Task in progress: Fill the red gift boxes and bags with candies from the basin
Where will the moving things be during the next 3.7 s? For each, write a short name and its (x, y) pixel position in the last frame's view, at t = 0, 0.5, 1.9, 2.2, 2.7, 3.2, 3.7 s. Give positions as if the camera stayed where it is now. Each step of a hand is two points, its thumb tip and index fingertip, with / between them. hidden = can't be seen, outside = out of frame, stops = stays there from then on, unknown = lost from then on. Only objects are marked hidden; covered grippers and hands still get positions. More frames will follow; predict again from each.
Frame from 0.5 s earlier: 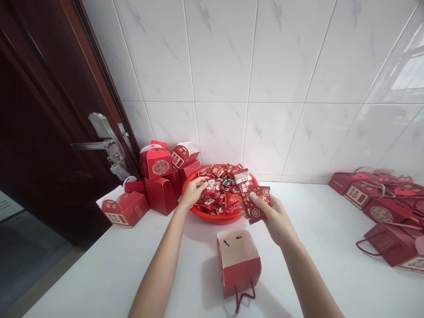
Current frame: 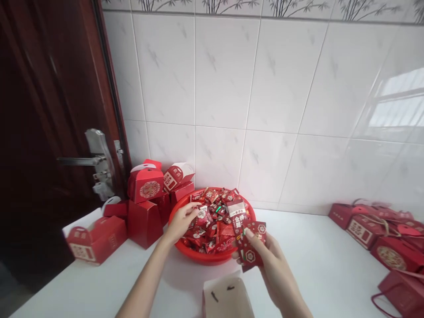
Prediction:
bunch of red candy packets: (248, 238) (252, 238) (250, 234) (249, 236) (247, 239) (260, 235) (260, 235)
small red wrapped candy: hidden hidden (209, 218) (207, 213) (241, 230) (252, 228) (252, 229)
left hand: (201, 211)/(203, 206) (202, 211)/(201, 208) (208, 219)/(206, 218) (211, 217)/(205, 211) (235, 230)/(237, 225) (210, 225)/(216, 227) (215, 222)/(217, 228)
right hand: (247, 229)/(241, 236) (251, 227)/(244, 233) (249, 224)/(241, 231) (249, 224)/(242, 229) (245, 229)/(238, 225) (254, 228)/(251, 226) (256, 229)/(252, 226)

